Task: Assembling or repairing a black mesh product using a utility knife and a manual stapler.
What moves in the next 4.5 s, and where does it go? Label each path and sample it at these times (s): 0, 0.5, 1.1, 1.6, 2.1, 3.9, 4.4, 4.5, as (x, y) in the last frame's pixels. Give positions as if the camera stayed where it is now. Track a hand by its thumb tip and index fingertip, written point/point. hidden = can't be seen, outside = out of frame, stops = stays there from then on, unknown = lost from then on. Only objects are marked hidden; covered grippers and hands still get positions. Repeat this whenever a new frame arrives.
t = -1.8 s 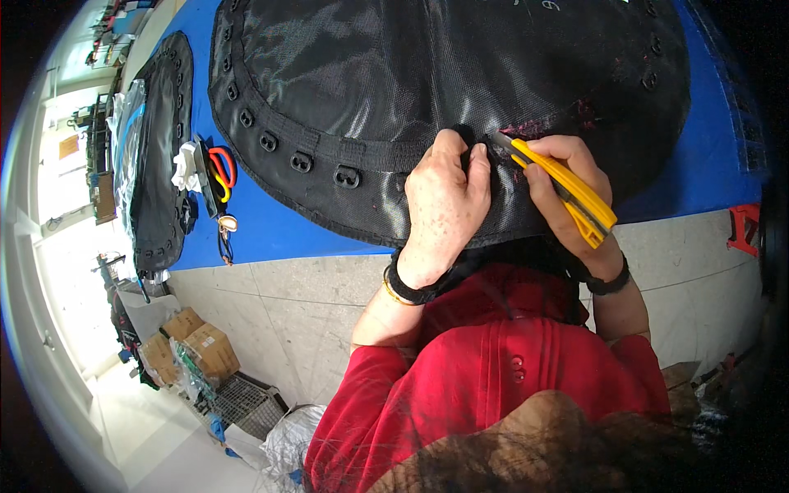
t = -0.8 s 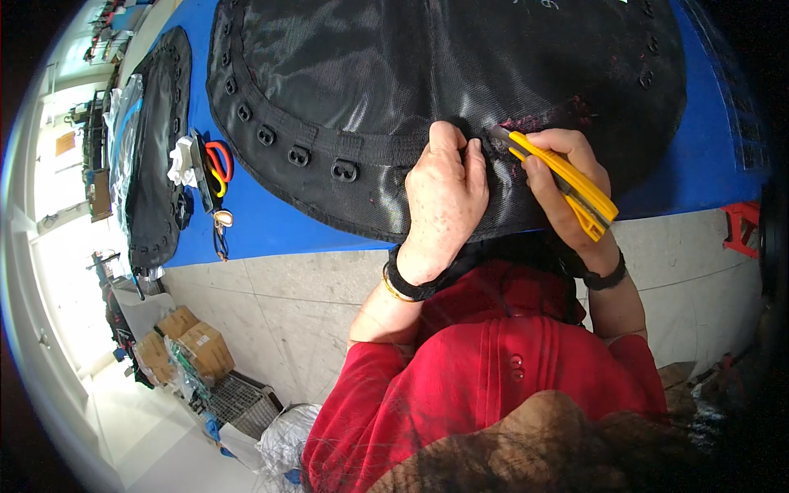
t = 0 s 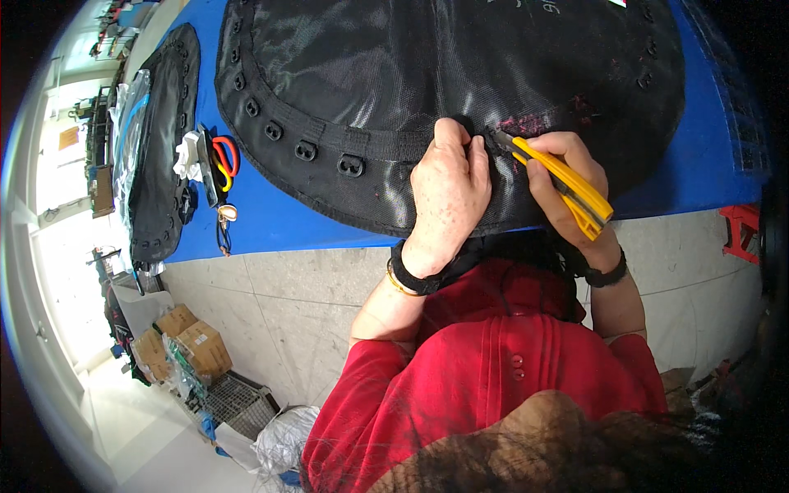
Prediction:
yellow utility knife: (562, 181) (562, 178) (569, 173) (565, 165) (564, 162) (566, 166) (571, 175) (573, 175)
right hand: (534, 163)/(537, 146) (526, 159)/(535, 144) (524, 149)/(529, 140) (523, 142)/(525, 127) (519, 142)/(523, 128) (522, 144)/(525, 134) (528, 150)/(533, 140) (528, 151)/(532, 142)

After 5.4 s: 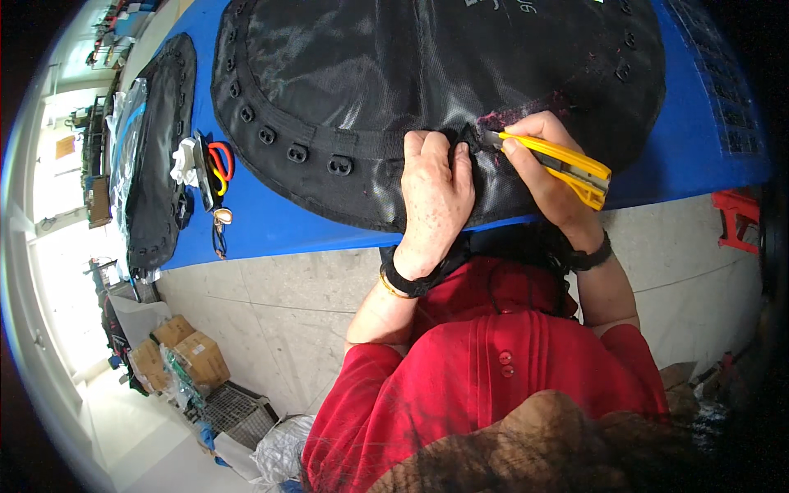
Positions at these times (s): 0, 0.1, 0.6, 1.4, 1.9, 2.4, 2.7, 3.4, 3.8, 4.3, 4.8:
yellow utility knife: (557, 163) (552, 162) (552, 165) (550, 158) (551, 162) (554, 165) (556, 163) (549, 149) (551, 149) (557, 155) (561, 161)
right hand: (510, 143)/(513, 137) (508, 143)/(512, 134) (507, 145)/(513, 140) (505, 139)/(509, 130) (505, 143)/(513, 139) (507, 145)/(515, 143) (508, 144)/(517, 143) (505, 128)/(508, 118) (503, 129)/(507, 120) (509, 134)/(511, 129) (513, 150)/(517, 151)

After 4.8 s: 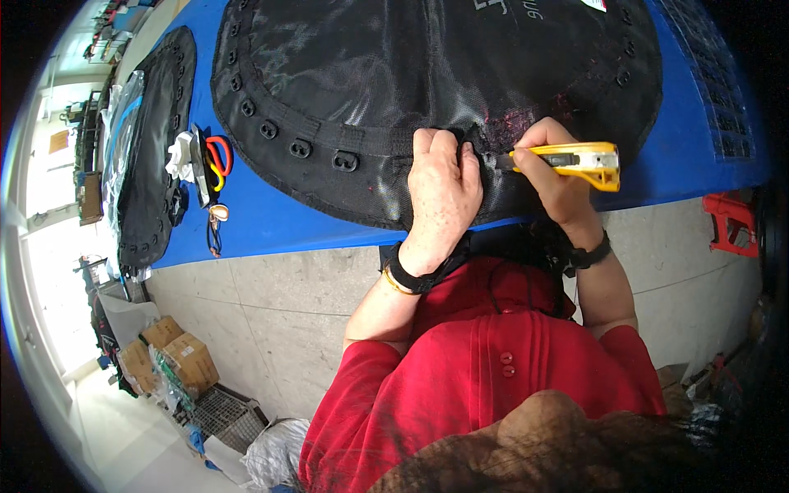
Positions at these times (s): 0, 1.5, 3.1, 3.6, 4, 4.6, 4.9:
yellow utility knife: (563, 161) (553, 147) (562, 140) (560, 136) (559, 151) (554, 162) (553, 161)
left hand: (468, 145)/(457, 151) (459, 137)/(443, 137) (473, 147)/(475, 137) (472, 144)/(475, 136) (466, 151)/(470, 142) (459, 154)/(463, 144) (467, 149)/(462, 143)
right hand: (517, 151)/(521, 151) (506, 138)/(515, 141) (520, 131)/(525, 138) (519, 128)/(524, 134) (515, 139)/(522, 143) (512, 141)/(518, 128) (509, 141)/(516, 127)

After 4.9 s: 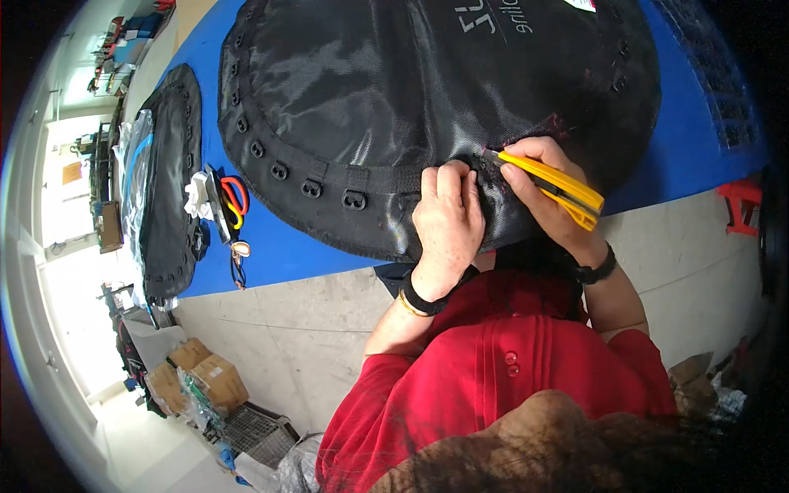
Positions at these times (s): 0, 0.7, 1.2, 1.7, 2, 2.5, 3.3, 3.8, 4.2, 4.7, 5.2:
right hand: (509, 168)/(515, 152) (507, 167)/(510, 155) (506, 167)/(510, 156) (511, 172)/(515, 164) (514, 176)/(518, 171) (514, 179)/(521, 178) (508, 175)/(512, 165) (511, 178)/(518, 174) (507, 165)/(512, 154) stops

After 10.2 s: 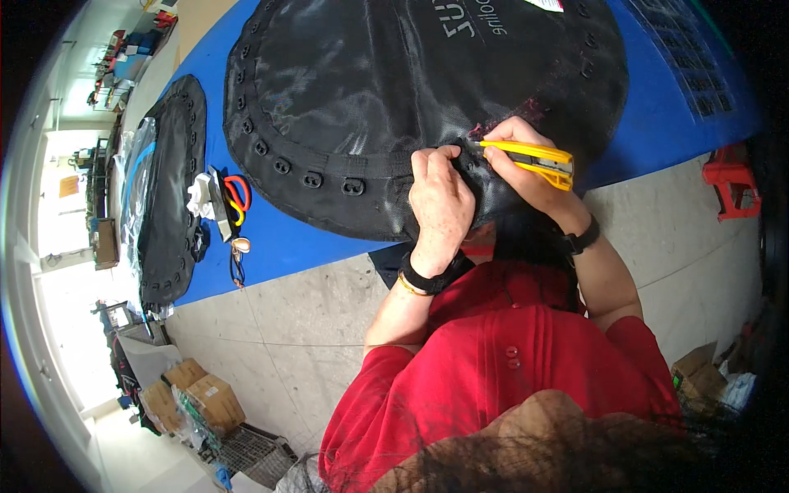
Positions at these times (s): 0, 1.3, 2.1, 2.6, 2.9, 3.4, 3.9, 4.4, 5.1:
right hand: (489, 150)/(492, 142) (485, 142)/(490, 131) (488, 150)/(490, 142) (492, 159)/(496, 154) (493, 163)/(499, 160) (488, 142)/(492, 132) (483, 142)/(487, 132) (486, 142)/(490, 134) (488, 150)/(492, 143)

